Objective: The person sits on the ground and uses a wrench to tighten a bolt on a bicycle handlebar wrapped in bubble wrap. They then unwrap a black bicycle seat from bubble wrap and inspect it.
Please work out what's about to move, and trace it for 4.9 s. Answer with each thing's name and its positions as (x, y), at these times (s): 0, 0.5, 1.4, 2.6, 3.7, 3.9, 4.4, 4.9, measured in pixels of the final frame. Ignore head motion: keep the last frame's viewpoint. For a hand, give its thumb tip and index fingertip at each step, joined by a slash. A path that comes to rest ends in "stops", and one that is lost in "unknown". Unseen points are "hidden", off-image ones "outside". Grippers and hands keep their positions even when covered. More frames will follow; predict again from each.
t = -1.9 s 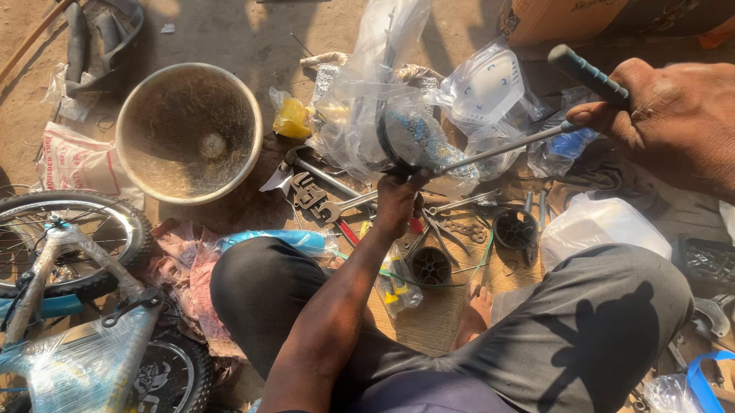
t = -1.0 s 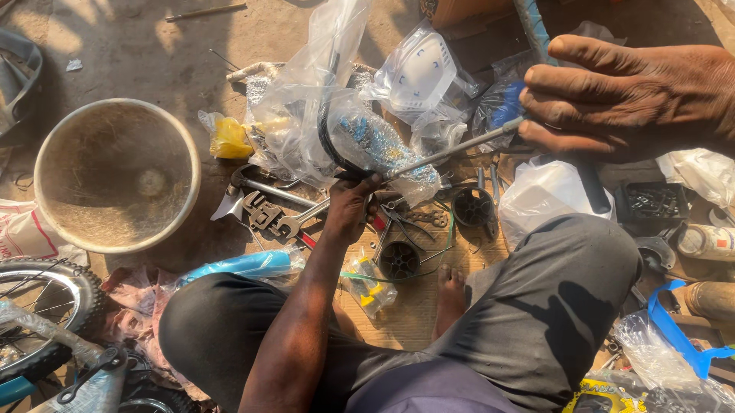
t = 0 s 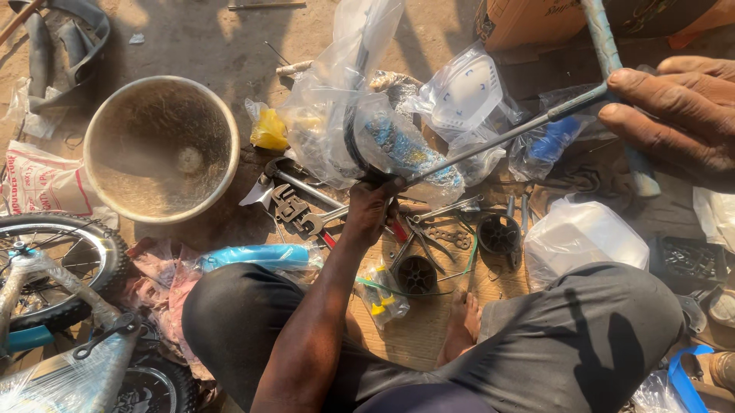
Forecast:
T-handle socket wrench: (531, 125) (539, 167) (497, 121) (503, 192) stops
small metal spanner: (448, 209) (448, 209) (448, 209) hidden (436, 178) (424, 210) (427, 181) (428, 186)
plastic-wrapped blue bicycle seat with backrest: (370, 117) (383, 124) (331, 114) (352, 121) (359, 120) (368, 112) (351, 108) (351, 106)
left hand: (400, 180)/(400, 187) (411, 186)/(407, 194) (375, 164)/(374, 175) (382, 160)/(389, 174) (397, 176)/(398, 194) (407, 180)/(408, 195) (388, 164)/(393, 181) (387, 166)/(383, 191)
right hand: (590, 128)/(590, 103) (586, 131)/(593, 86) (587, 81)/(570, 98) (451, 222)/(440, 209) (443, 177)/(471, 188) (430, 209)/(421, 214) (438, 186)/(437, 200) (440, 192)/(436, 218)

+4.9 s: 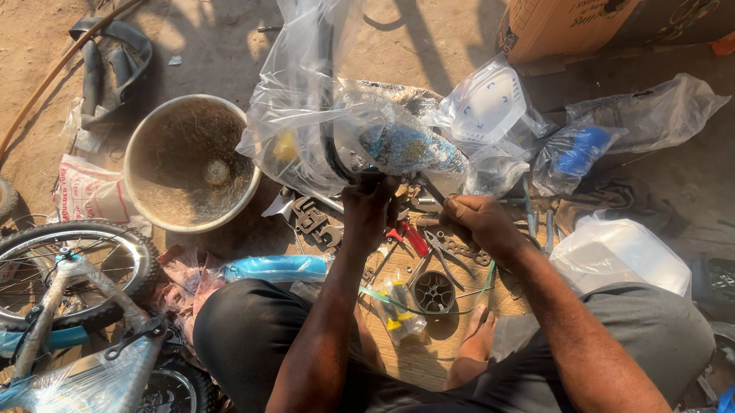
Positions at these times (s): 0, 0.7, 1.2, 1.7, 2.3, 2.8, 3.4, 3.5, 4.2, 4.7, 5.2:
small metal spanner: (440, 197) (426, 214) (450, 190) (451, 187) (423, 210) (443, 192) (441, 203) (423, 213) (445, 199) (407, 248) (454, 191)
plastic-wrapped blue bicycle seat with backrest: (358, 124) (366, 123) (367, 124) (368, 127) (367, 126) (370, 132) (370, 135) (364, 132) (372, 133) (347, 126) (374, 134)
left hand: (394, 179)/(392, 204) (397, 178)/(401, 193) (401, 176)/(403, 198) (402, 176)/(406, 191) (401, 179)/(407, 190) (402, 179)/(404, 201) (404, 182)/(405, 198) (402, 181)/(407, 188) (405, 185)/(405, 203) (384, 168)/(391, 183) (405, 181)/(403, 205)
right hand: (450, 202)/(447, 228) (421, 206)/(412, 227) (461, 194)/(461, 207) (464, 191)/(464, 208) (421, 212)/(413, 215) (454, 201)/(452, 208) (444, 203)/(443, 222) (427, 213)/(418, 238) (456, 205)/(462, 213) (414, 248)/(399, 275) (458, 195)/(463, 211)

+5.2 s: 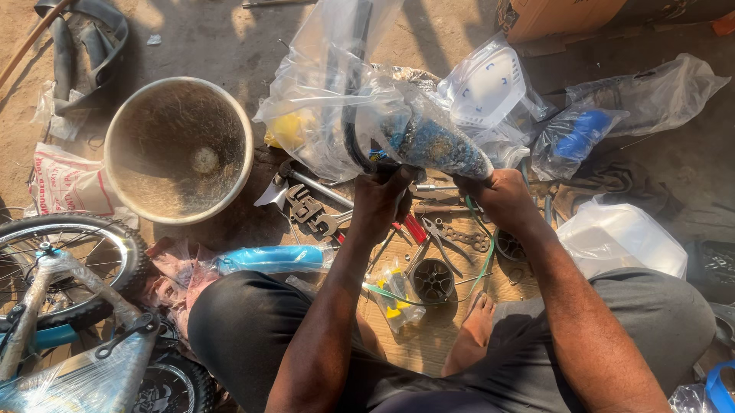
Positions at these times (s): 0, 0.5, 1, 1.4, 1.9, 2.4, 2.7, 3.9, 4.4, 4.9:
small metal spanner: (458, 180) (452, 190) (425, 223) (452, 187) (437, 212) (419, 207) (426, 201) (440, 191) (421, 214) (433, 206)
plastic-wrapped blue bicycle seat with backrest: (379, 118) (388, 121) (383, 106) (389, 117) (371, 117) (370, 116) (364, 117) (386, 126) (385, 117) (376, 117)
left hand: (410, 170)/(407, 195) (418, 172)/(414, 194) (412, 171)/(404, 177) (416, 172)/(412, 193) (407, 169)/(405, 186) (405, 170)/(406, 182) (402, 170)/(403, 182) (414, 173)/(408, 190) stops
right hand: (463, 184)/(467, 201) (463, 195)/(476, 216) (426, 219)/(410, 240) (466, 188)/(470, 207) (447, 210)/(429, 238) (424, 202)/(413, 223) (443, 203)/(434, 232) (453, 196)/(451, 204) (427, 212)/(412, 229) (437, 203)/(428, 224)

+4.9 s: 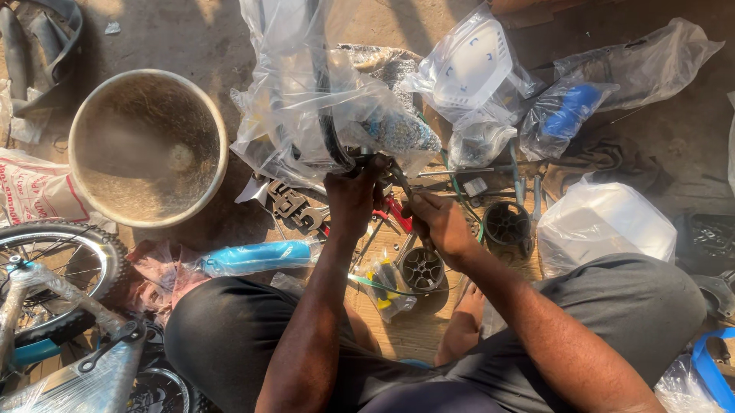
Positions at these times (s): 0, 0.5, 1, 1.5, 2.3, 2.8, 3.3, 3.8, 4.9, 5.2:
small metal spanner: (410, 200) (402, 196) (414, 217) (423, 183) (424, 181) (409, 213) (392, 215) (422, 180) (423, 179) (423, 189)
plastic-wrapped blue bicycle seat with backrest: (342, 109) (346, 107) (341, 105) (357, 114) (349, 113) (346, 95) (340, 102) (343, 110) (352, 114) (364, 114)
left hand: (385, 158)/(384, 179) (384, 161)/(384, 173) (385, 162)/(378, 176) (387, 168)/(380, 186) (378, 165)/(382, 183) (386, 172)/(384, 178) (386, 167)/(378, 174) (388, 167)/(383, 183) (388, 169)/(394, 178) (400, 181)/(396, 192)
right hand: (414, 196)/(407, 218) (402, 199)/(394, 209) (421, 203)/(402, 222) (437, 183)/(433, 199) (435, 183)/(431, 195) (411, 211)/(399, 230) (399, 209)/(391, 222) (435, 181)/(431, 199) (431, 186)/(431, 205) (429, 192)/(423, 207)

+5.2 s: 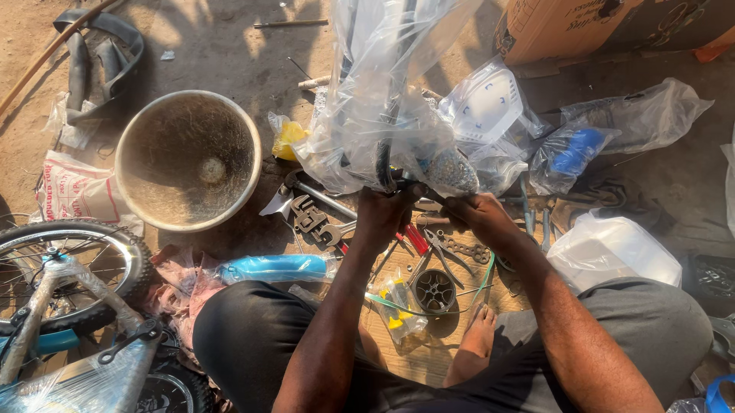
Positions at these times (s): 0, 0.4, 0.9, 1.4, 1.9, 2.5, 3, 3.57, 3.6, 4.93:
small metal spanner: (441, 201) (433, 223) (456, 194) (474, 185) hidden hidden hidden (436, 198) (435, 197) hidden
plastic-wrapped blue bicycle seat with backrest: (393, 128) (390, 119) (385, 123) (351, 130) (369, 136) (354, 133) (341, 148) (358, 157) (358, 156) (363, 153)
left hand: (422, 189)/(417, 200) (418, 187)/(410, 189) (379, 174)/(381, 167) (351, 174)/(372, 167) (354, 167)/(377, 152) (342, 158)/(365, 144) (343, 162)/(366, 147) (347, 164)/(370, 149) (348, 164)/(371, 150) (362, 169)/(383, 156)
right hand: (447, 203)/(440, 218) (432, 232)/(419, 244) (445, 211)/(424, 203) (454, 194)/(441, 198) (402, 227)/(446, 161) (380, 232)/(436, 160) (397, 228)/(427, 166) (425, 203)/(430, 188) (425, 202)/(429, 187) (388, 239)/(435, 183)

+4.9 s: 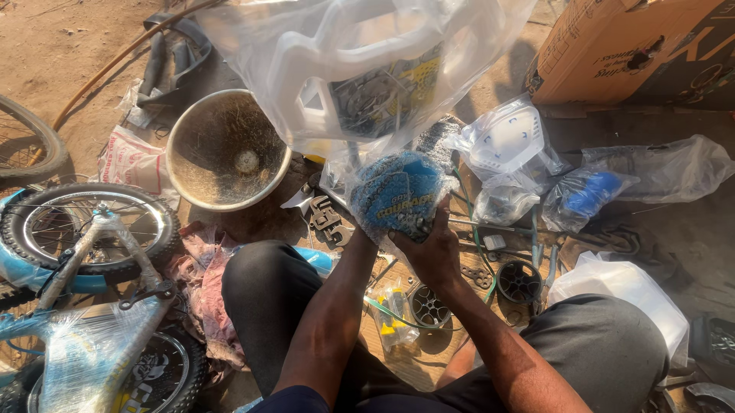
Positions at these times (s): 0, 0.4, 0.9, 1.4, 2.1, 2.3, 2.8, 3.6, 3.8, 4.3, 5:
small metal spanner: hidden hidden (476, 213) hidden hidden hidden (463, 209) (416, 248) (415, 247) (414, 247) hidden
plastic-wrapped blue bicycle seat with backrest: (388, 155) (390, 154) (389, 159) (393, 160) (387, 154) (391, 156) (386, 161) (390, 165) (392, 164) (390, 164) (430, 149)
left hand: (385, 170)/(407, 162) (389, 169)/(411, 162) (389, 167)/(410, 161) (392, 169)/(413, 163) (395, 170)/(414, 164) (397, 170)/(417, 164) (385, 170)/(405, 163) (389, 173)/(407, 167) (390, 175)/(408, 168) (390, 174)/(408, 167) (435, 215)/(426, 223)
right hand: (395, 233)/(448, 191) (396, 230)/(447, 189) (487, 175)/(471, 185) (476, 178)/(467, 199) (394, 228)/(453, 179) (394, 228)/(448, 182) (444, 202)/(457, 193) (396, 253)/(445, 193) (396, 252)/(445, 196) (399, 253)/(445, 196) (491, 213)/(477, 193)

